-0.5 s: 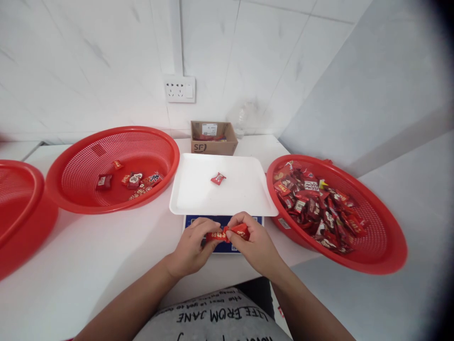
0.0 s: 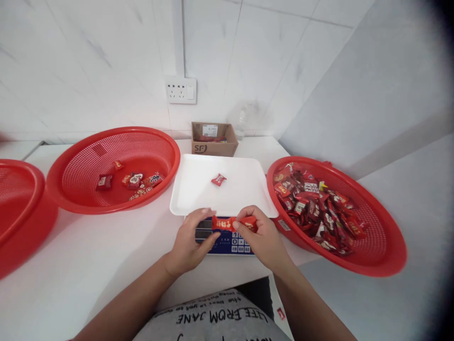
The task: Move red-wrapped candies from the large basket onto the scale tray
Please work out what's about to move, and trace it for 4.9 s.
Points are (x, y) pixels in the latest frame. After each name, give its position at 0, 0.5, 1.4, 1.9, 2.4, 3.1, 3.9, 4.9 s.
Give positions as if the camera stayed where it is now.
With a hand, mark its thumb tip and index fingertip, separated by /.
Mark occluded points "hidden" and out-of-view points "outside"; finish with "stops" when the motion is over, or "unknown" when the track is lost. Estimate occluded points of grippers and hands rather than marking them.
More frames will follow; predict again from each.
orange-red wrapped candy: (223, 224) (228, 198) stops
orange-red wrapped candy: (248, 223) (232, 231) (219, 234) (218, 238) (218, 238) (217, 235) (220, 233) (224, 243)
left hand: (214, 231)/(211, 212) (222, 245)/(225, 229) (216, 233)/(213, 225) (222, 247)/(220, 232) (223, 247)/(222, 234) (221, 243)/(220, 230) (224, 241)/(223, 231) (217, 230)/(225, 221)
right hand: (235, 221)/(238, 222) (229, 234)/(219, 208) (223, 233)/(220, 241) (224, 232)/(225, 246) (224, 232)/(225, 244) (221, 238)/(218, 226) (225, 236)/(220, 231) (223, 239)/(218, 245)

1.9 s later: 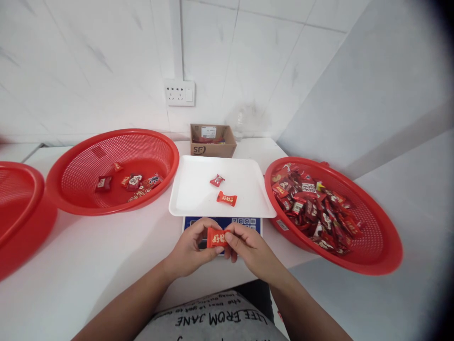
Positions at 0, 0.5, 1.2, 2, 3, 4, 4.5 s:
orange-red wrapped candy: (217, 238) (217, 238) (216, 235) (219, 234) (223, 243) (221, 248) (222, 249)
left hand: (221, 247)/(219, 232) (222, 247)/(221, 234) (220, 243)/(219, 230) (223, 242)/(222, 232) (216, 230)/(224, 221) (217, 248)/(224, 224) (218, 249)/(225, 225)
right hand: (223, 232)/(224, 246) (222, 232)/(224, 245) (220, 238)/(217, 226) (223, 236)/(219, 231) (222, 239)/(217, 245) (214, 255)/(215, 246) (209, 255)/(212, 247)

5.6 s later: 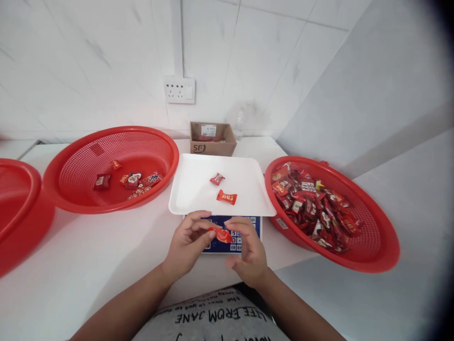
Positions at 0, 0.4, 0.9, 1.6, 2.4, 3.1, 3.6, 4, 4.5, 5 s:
orange-red wrapped candy: (221, 234) (222, 234) (216, 237) (222, 234) (247, 186) stops
dark red candy packet with white label: hidden hidden hidden hidden hidden (315, 191) (241, 222) (221, 223) (203, 189) (203, 189)
left hand: (215, 232)/(211, 214) (211, 234)/(206, 219) (220, 236)/(218, 218) (219, 236)/(220, 216) (229, 245)/(232, 238) (227, 246)/(231, 238) (228, 244)/(231, 239) (222, 236)/(222, 246) (230, 248)/(225, 253) (231, 248)/(227, 253)
right hand: (225, 263)/(227, 227) (234, 236)/(229, 237) (228, 237)/(222, 239) (237, 227)/(232, 230) (299, 221)/(299, 210) (303, 193)/(305, 193) (246, 218)/(250, 214) (221, 222)/(225, 222) (273, 188)/(266, 177) (272, 187)/(273, 183)

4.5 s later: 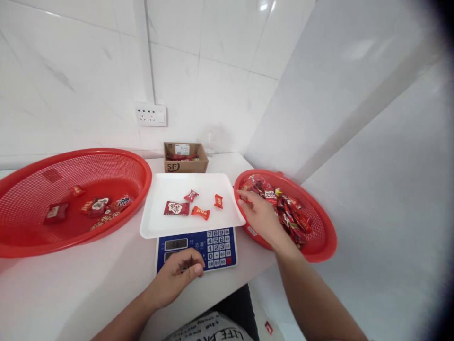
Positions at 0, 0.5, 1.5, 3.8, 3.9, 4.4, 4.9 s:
orange-red wrapped candy: hidden hidden (197, 256) (211, 199) stops
dark red candy packet with white label: (262, 224) (262, 224) (262, 224) (267, 228) (267, 228) (240, 225) (200, 253)
left hand: (204, 264)/(202, 271) (206, 264)/(203, 271) (194, 250)/(199, 273) (195, 255)/(206, 259) (195, 256)/(206, 260) (200, 262)/(208, 263) (196, 247)/(204, 259)
right hand: (240, 200)/(234, 191) (242, 198)/(243, 195) (195, 264)/(197, 258) (266, 236)/(258, 237) (266, 237)/(257, 237) (240, 232)/(234, 217) (201, 271)/(197, 241)

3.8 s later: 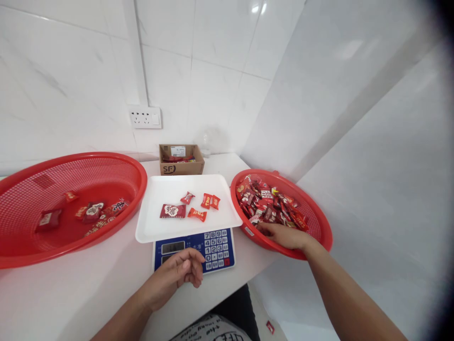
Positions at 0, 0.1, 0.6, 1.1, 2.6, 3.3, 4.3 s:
dark red candy packet with white label: (264, 228) (264, 228) (236, 226) (198, 256) (182, 224) stops
orange-red wrapped candy: hidden hidden hidden hidden hidden (291, 202) (275, 208)
left hand: (192, 259)/(203, 262) (191, 260)/(202, 263) (196, 265)/(205, 265) (193, 250)/(201, 262) (197, 266)/(203, 273) (199, 268)/(204, 273) (201, 270)/(206, 274)
right hand: (263, 236)/(255, 237) (263, 237)/(254, 237) (237, 233)/(231, 218) (198, 275)/(193, 243) unknown

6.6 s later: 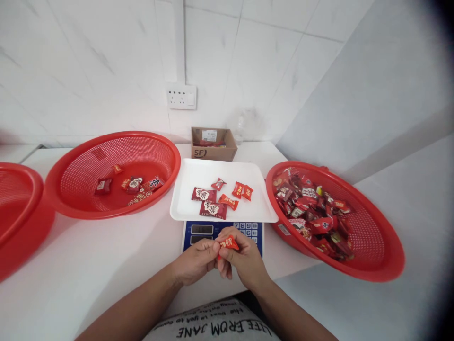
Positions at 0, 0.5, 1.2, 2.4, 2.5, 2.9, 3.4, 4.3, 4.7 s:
orange-red wrapped candy: (227, 244) (227, 247) (230, 245) (228, 245) (228, 246) (227, 248) (226, 249) (255, 201) (260, 204)
left hand: (217, 242)/(219, 273) (218, 242)/(217, 274) (219, 245)/(217, 277) (226, 252)/(231, 258) (224, 252)/(231, 258) (223, 248)/(232, 255) (228, 254)/(225, 263) (229, 252)/(238, 253) (233, 256)/(240, 256)
right hand: (218, 249)/(218, 244) (225, 250)/(220, 245) (216, 250)/(214, 246) (237, 239)/(233, 238) (238, 239)/(234, 240) (236, 241)/(231, 244) (229, 250)/(224, 255) (268, 206)/(262, 200) (308, 232)/(307, 230)

